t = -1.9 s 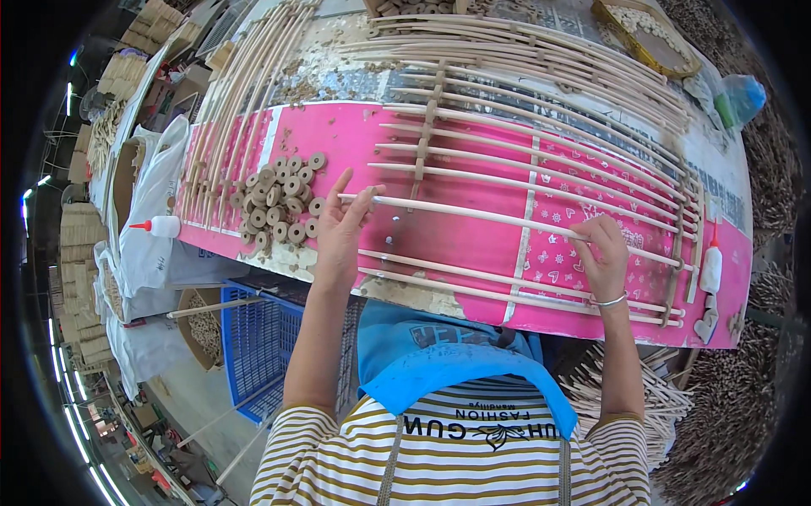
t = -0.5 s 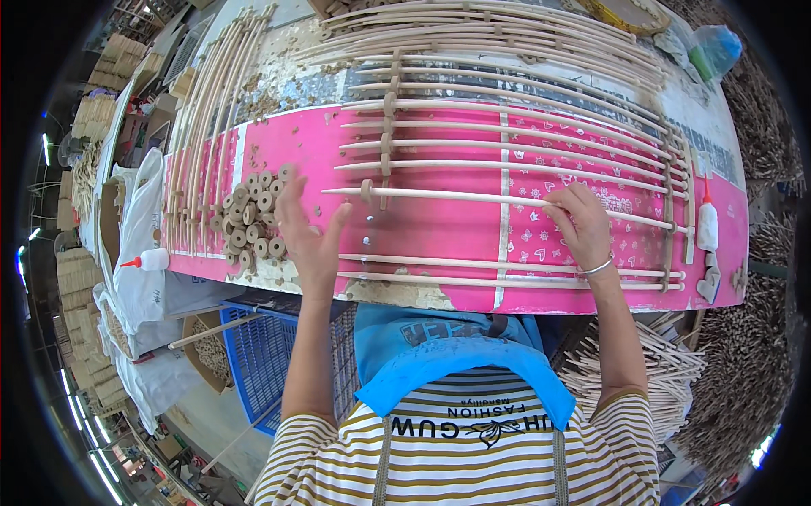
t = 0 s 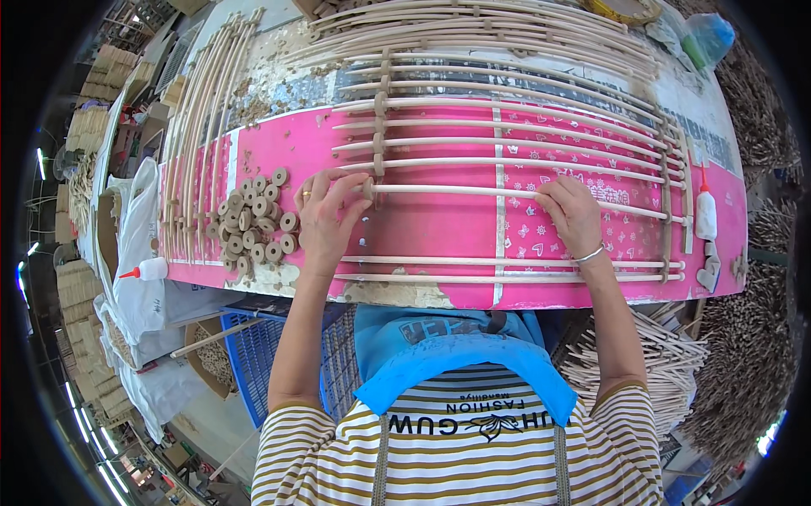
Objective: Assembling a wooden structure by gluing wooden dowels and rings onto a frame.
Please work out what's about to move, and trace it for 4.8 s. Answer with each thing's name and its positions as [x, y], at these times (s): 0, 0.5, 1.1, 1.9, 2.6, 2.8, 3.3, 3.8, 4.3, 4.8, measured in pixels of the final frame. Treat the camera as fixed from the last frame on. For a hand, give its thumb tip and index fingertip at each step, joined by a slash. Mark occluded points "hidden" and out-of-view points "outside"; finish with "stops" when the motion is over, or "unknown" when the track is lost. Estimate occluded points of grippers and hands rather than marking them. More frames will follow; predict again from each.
pointed wooden dowel: [503, 192] [516, 194] [521, 184] [509, 184] [501, 180] stops
pointed wooden dowel: [502, 262] [502, 262] [502, 262] [502, 262] [500, 260] [503, 258] [498, 245] [487, 245] [488, 233] [492, 226]
brown wooden ring: [289, 243] [289, 243] [289, 243] [289, 243] [289, 243] [289, 243] [291, 250] [314, 248] [334, 242] [351, 233]
left hand: [366, 204]/[363, 179] [357, 208]/[354, 183] [362, 201]/[360, 176] [376, 206]/[371, 181] [305, 256]/[298, 237] [308, 259]/[295, 233] [312, 247]/[309, 227] [327, 242]/[336, 229] [342, 239]/[350, 225] [352, 233]/[356, 216]
right hand: [539, 198]/[544, 194] [519, 202]/[528, 194] [522, 187]/[528, 181] [535, 187]/[540, 182] [542, 266]/[543, 248] [539, 264]/[540, 252] [545, 255]/[546, 245] [540, 252]/[541, 241] [540, 239]/[544, 229] [540, 231]/[544, 222]

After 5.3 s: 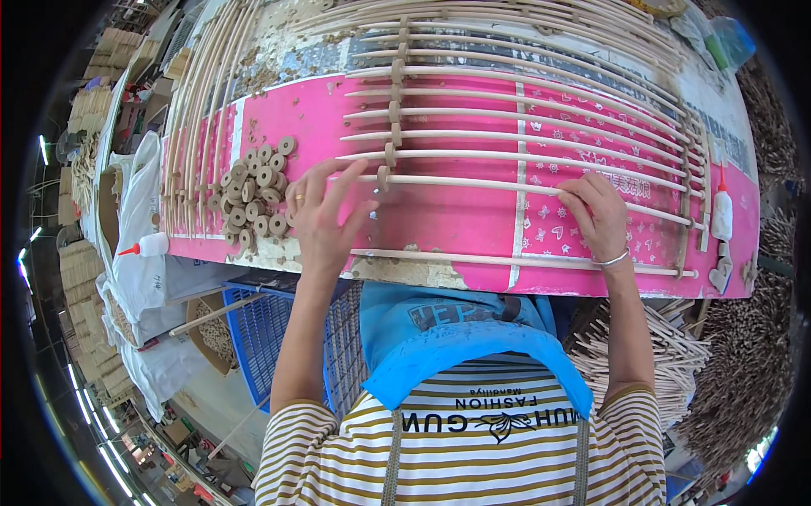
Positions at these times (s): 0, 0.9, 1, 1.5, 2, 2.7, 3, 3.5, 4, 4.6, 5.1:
pointed wooden dowel: [520, 187] [535, 190] [519, 192] [526, 198] [500, 197] [510, 193] [504, 199] [515, 199] [522, 193] [523, 198] [519, 199]
brown wooden ring: [383, 178] [387, 180] [361, 190] [359, 196] [334, 204] [367, 192] [371, 195] [379, 192] [366, 195] [369, 205] [374, 203]
white glue bottle with red nozzle: [722, 213] [722, 213] [722, 213] [722, 213] [710, 199] [498, 202] [472, 209] [476, 211] [729, 217] [722, 212] [722, 212]
left hand: [370, 200]/[356, 166] [377, 194]/[376, 170] [354, 204]/[352, 179] [346, 212]/[346, 188] [329, 219]/[328, 192] [363, 202]/[364, 184] [368, 204]/[369, 186] [374, 201]/[377, 185] [357, 208]/[360, 186] [362, 216]/[362, 192] [369, 216]/[366, 192]
right hand: [562, 196]/[567, 190] [557, 201]/[561, 192] [539, 201]/[545, 190] [541, 205]/[546, 197] [704, 195]/[726, 202] [516, 233]/[515, 176] [495, 229]/[480, 183] [498, 231]/[487, 189] [720, 218]/[735, 225] [580, 207]/[585, 175] [572, 205]/[578, 196]

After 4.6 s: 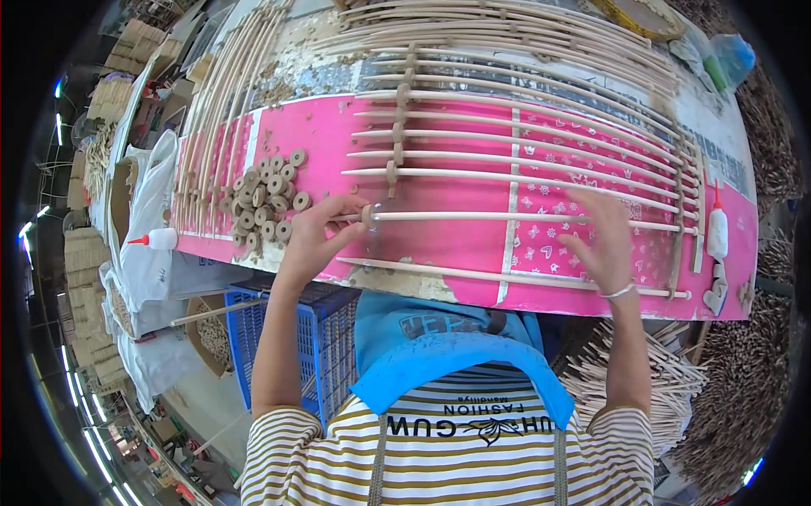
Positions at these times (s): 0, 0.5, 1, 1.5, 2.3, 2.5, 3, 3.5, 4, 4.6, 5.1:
pointed wooden dowel: [512, 216] [510, 216] [511, 209] [511, 206] [515, 195] stops
pointed wooden dowel: [507, 278] [507, 278] [507, 278] [507, 278] [507, 278] [503, 276] [504, 262] [500, 250] [491, 251] [493, 249] [501, 247]
brown wooden ring: [367, 216] [369, 216] [380, 201] [383, 195] [387, 189] stops
brown wooden ring: [284, 231] [284, 231] [284, 231] [284, 231] [284, 231] [284, 231] [283, 237] [311, 221] [336, 227] [352, 230] [370, 229]
left hand: [360, 227]/[362, 205] [367, 227]/[366, 205] [371, 208]/[373, 192] [370, 210]/[368, 188] [277, 210]/[273, 198] [281, 233]/[274, 218] [314, 251]/[299, 231] [313, 228]/[317, 215] [334, 232]/[342, 226] [351, 232]/[356, 225] [369, 233]/[371, 222]
right hand: [569, 227]/[573, 196] [561, 225]/[567, 216] [549, 216]/[557, 208] [544, 214]/[550, 209] [552, 282]/[561, 257] [540, 286]/[545, 265] [547, 273]/[550, 265] [543, 262]/[545, 253] [540, 264]/[542, 253] [541, 262]/[544, 250] [541, 257]/[549, 250]

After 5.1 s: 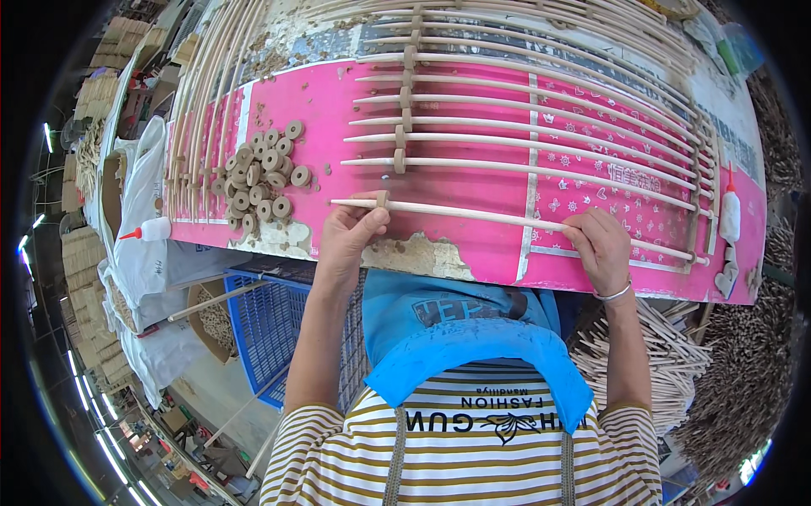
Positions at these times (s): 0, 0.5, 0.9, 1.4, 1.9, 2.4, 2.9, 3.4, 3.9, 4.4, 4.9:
pointed wooden dowel: [525, 221] [526, 210] [521, 203] [531, 200] [543, 193] [539, 186] [607, 202] [616, 204] [612, 201] [620, 204] [530, 184]
brown wooden ring: [381, 202] [396, 192] [420, 186] [435, 193] [426, 192] [425, 190] [558, 203] [706, 237] [711, 233] [703, 232] [448, 263]
left hand: [380, 207]/[380, 194] [391, 211]/[383, 182] [371, 205]/[363, 180] [372, 200]/[365, 178] [364, 199]/[359, 176] [362, 198]/[355, 173] [447, 203]/[462, 169] [507, 193]/[526, 180] [504, 189]/[519, 177] [513, 192]/[533, 179] [525, 200]/[536, 184]
right hand: [564, 232]/[572, 225] [558, 223]/[566, 214] [532, 212]/[544, 207] [527, 206]/[537, 204] [520, 201]/[530, 188] [519, 195]/[528, 185] [677, 237]/[685, 230] [678, 228]/[684, 216] [677, 226]/[685, 214] [681, 232]/[692, 219] [617, 259]/[621, 249]

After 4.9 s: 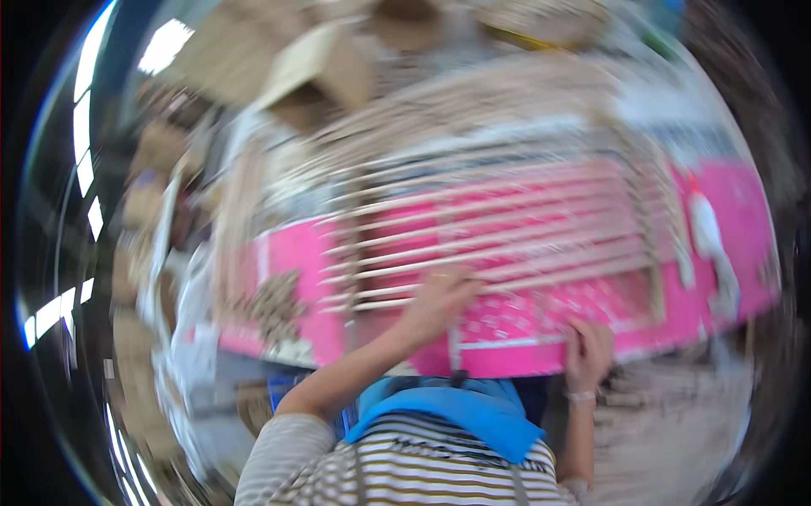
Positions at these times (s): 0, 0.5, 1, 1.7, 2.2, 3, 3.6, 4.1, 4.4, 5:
pointed wooden dowel: [454, 261] [454, 261] [454, 261] [454, 261] [513, 237] [228, 208] [241, 209] [238, 210] hidden hidden
pointed wooden dowel: [463, 277] [292, 224] [272, 206] hidden hidden hidden hidden hidden hidden hidden
pointed wooden dowel: [466, 290] [257, 246] [260, 208] hidden hidden hidden hidden hidden hidden hidden
brown wooden ring: [286, 343] [223, 357] hidden hidden hidden hidden hidden hidden hidden hidden
pointed wooden dowel: hidden [484, 243] [484, 243] [484, 243] [499, 210] [227, 200] [239, 207] [234, 210] hidden hidden
pair of wooden dowels with rings: [450, 225] [450, 225] [450, 225] [450, 225] [450, 225] [450, 225] [450, 225] [450, 225] [450, 225] [469, 222]
left hand: [468, 304]/[475, 288] [255, 259]/[255, 243] [260, 213]/[258, 213] [329, 227]/[333, 209] [438, 246]/[454, 226] [225, 257]/[221, 233] [235, 233]/[236, 219] [237, 226]/[229, 209] [416, 250]/[426, 212] [445, 241]/[458, 224]
right hand: [571, 332]/[572, 321] [592, 313]/[590, 307] [607, 327]/[606, 326] [568, 316]/[571, 313] [553, 303]/[559, 304] [586, 311]/[587, 306] [597, 315]/[596, 311] [591, 319]/[591, 313] [587, 319]/[586, 313] [579, 320]/[581, 317]

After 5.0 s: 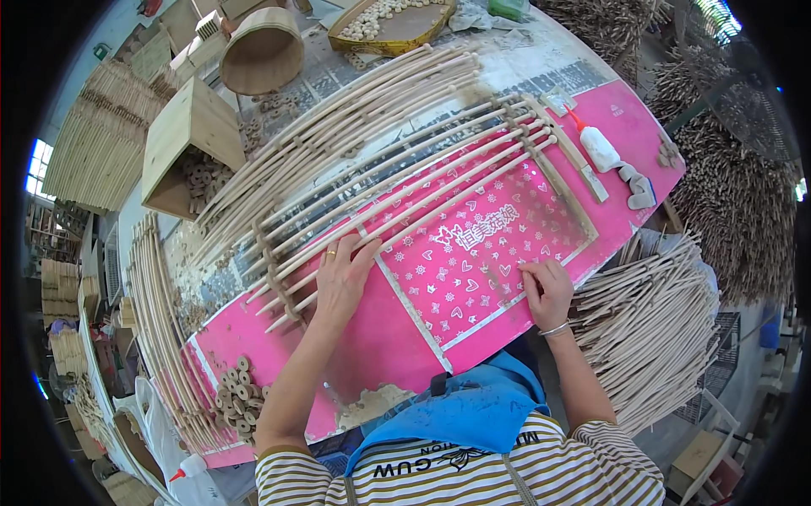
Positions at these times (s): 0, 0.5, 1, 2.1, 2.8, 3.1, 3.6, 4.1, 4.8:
pair of wooden dowels with rings: [387, 234] [286, 244] [144, 356] hidden hidden hidden hidden hidden hidden
pair of wooden dowels with rings: [366, 213] [366, 213] [366, 213] [369, 224] [168, 277] [124, 336] [150, 351] hidden hidden
bunch of wooden dowels with rings: [350, 181] [350, 181] [350, 181] [350, 181] [350, 181] [350, 181] [350, 181] [350, 181] [342, 196]
left hand: [371, 263]/[376, 241] [265, 305]/[263, 284] [153, 370]/[147, 365] [345, 264]/[339, 229] [172, 349]/[152, 312] [135, 366]/[128, 353] [152, 373]/[145, 366] [308, 237]/[304, 209] [334, 226]/[331, 215]
right hand: [527, 273]/[527, 269] [536, 265]/[534, 259] [543, 258]/[541, 254] [533, 269]/[531, 265] [542, 258]/[541, 255] [546, 254]/[544, 251] [543, 262]/[541, 260] [542, 267]/[539, 264] [527, 270]/[526, 266]

